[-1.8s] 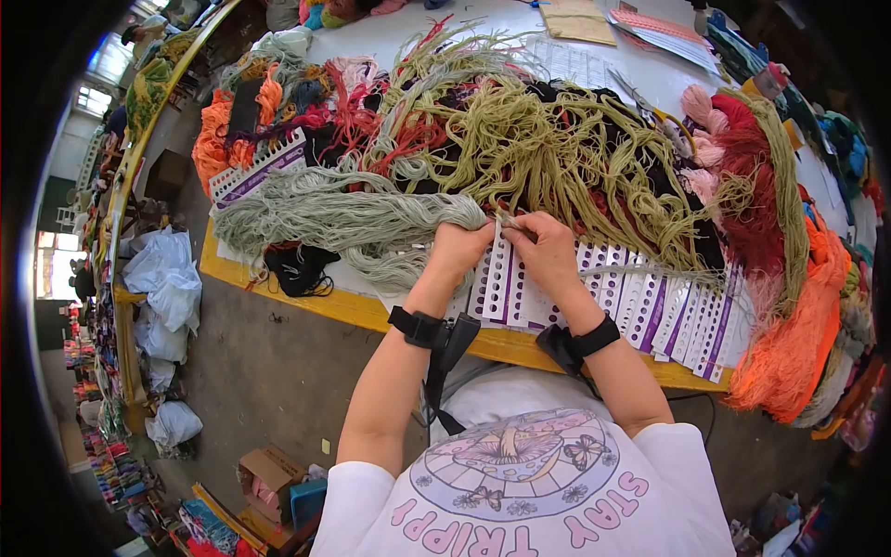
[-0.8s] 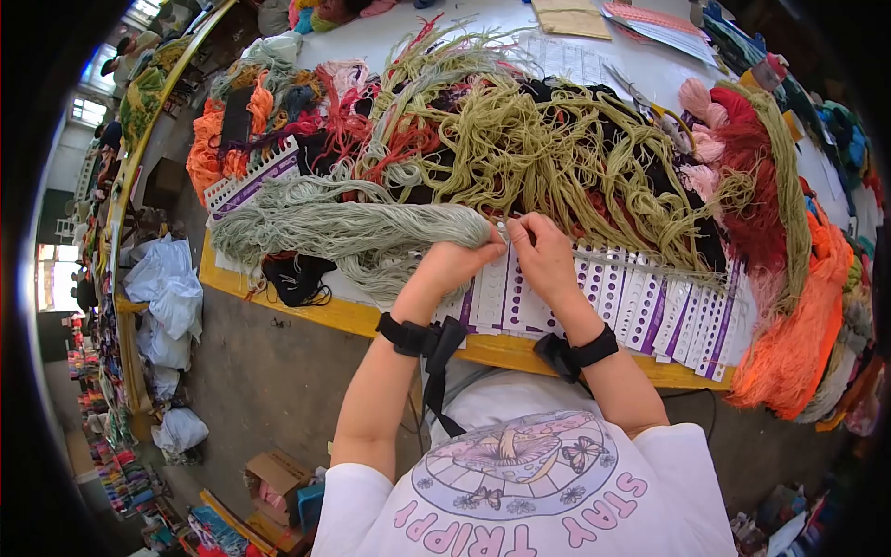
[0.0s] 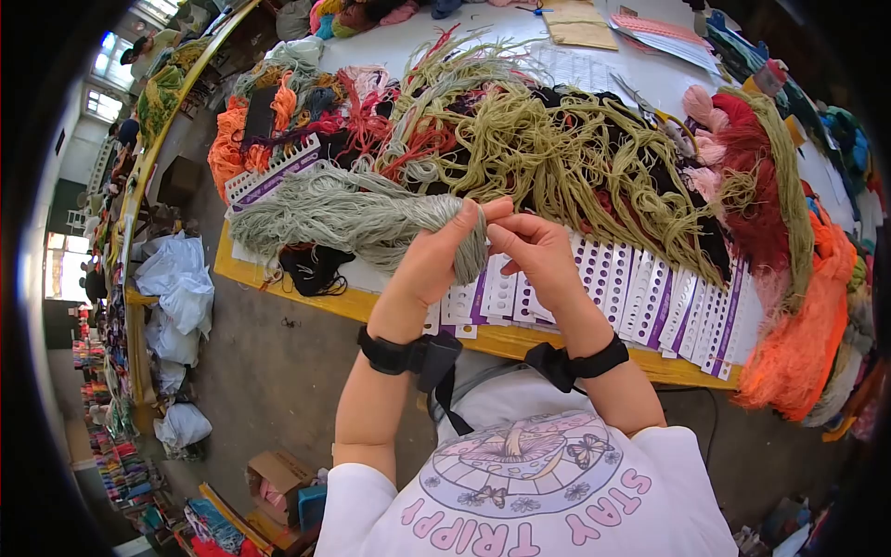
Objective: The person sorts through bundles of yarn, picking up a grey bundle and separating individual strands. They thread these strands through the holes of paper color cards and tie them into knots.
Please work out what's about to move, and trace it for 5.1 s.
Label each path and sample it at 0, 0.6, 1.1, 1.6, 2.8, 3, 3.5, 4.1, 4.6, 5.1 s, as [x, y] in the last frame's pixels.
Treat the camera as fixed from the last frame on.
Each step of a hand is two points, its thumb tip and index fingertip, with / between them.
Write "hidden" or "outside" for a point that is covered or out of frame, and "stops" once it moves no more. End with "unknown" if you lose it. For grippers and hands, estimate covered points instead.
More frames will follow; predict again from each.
grey yarn bundle: [362, 219] [352, 228] [349, 228] [349, 229] [338, 221] [327, 216] [371, 219] [315, 210] [379, 220] [377, 220]
separated grey yarn strand: hidden hidden hidden hidden [488, 219] [551, 213] [620, 238] [634, 223] [640, 248] [632, 254]
left hand: [462, 198]/[498, 203] [454, 219]/[494, 226] [434, 216]/[480, 223] [439, 218]/[487, 224] [390, 216]/[402, 206] [258, 225]/[268, 208] [532, 229]/[538, 227] [173, 174]/[183, 161] [538, 237]/[541, 236] [523, 235]/[516, 231]
right hand: [493, 232]/[488, 227] [482, 246]/[479, 247] [499, 232]/[491, 239] [474, 251]/[473, 252] [549, 208]/[536, 205] [763, 229]/[763, 241] [548, 224]/[528, 227] unknown

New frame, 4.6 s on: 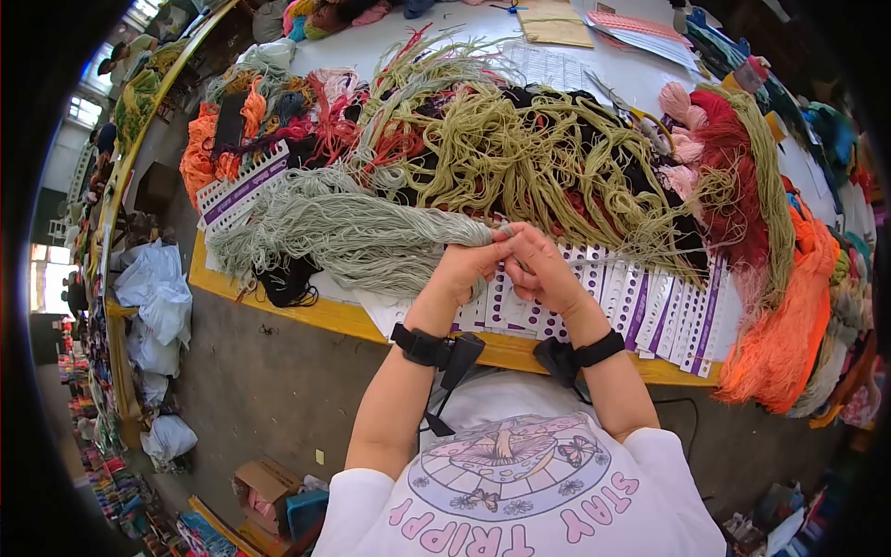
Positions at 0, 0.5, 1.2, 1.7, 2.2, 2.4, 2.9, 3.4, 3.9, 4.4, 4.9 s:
grey yarn bundle: [345, 230] [344, 229] [350, 227] [345, 231] [330, 217] [288, 214] [306, 232] [295, 229] [265, 217] [290, 227] [299, 234]
white and purple color card: hidden [504, 278] [501, 279] [495, 279] [419, 242] [381, 219] [436, 247] [417, 252] [412, 250] [422, 261] [450, 273]
white and purple color card: hidden hidden hidden hidden [433, 267] [402, 259] [410, 291] [407, 279] [407, 279] hidden hidden
separated grey yarn strand: [613, 252] [605, 257] [605, 251] [595, 248] hidden hidden hidden hidden hidden hidden hidden
left hand: [508, 243]/[511, 240] [492, 241]/[486, 236] [497, 234]/[497, 239] [474, 223]/[482, 231] [305, 167]/[305, 180] [255, 168]/[261, 183] [382, 216]/[388, 239] [316, 230]/[314, 218] [162, 171]/[172, 165] [377, 249]/[368, 243] [402, 274]/[394, 268]
right hand: [522, 233]/[500, 240] [518, 238]/[519, 235] [512, 244]/[515, 237] [511, 236]/[516, 240] [496, 256]/[517, 215] [497, 252]/[515, 216] [427, 291]/[424, 253] [424, 302]/[416, 261] [424, 306]/[415, 265] [504, 221]/[526, 213] [522, 210]/[529, 204]

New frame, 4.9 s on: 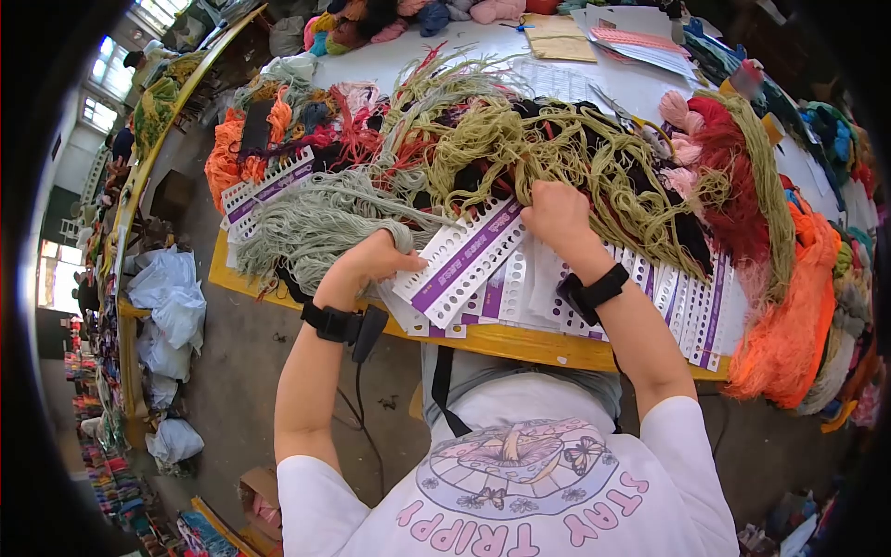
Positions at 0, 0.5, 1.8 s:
grey yarn bundle: [327, 226] [363, 237] [355, 36]
white and purple color card: [469, 260] [525, 268] [494, 271]
left hand: [423, 265]/[416, 261] [498, 285]/[492, 271] [450, 36]/[477, 45]
right hand: [534, 208]/[540, 203] [553, 193]/[559, 192] [575, 212]/[570, 209]

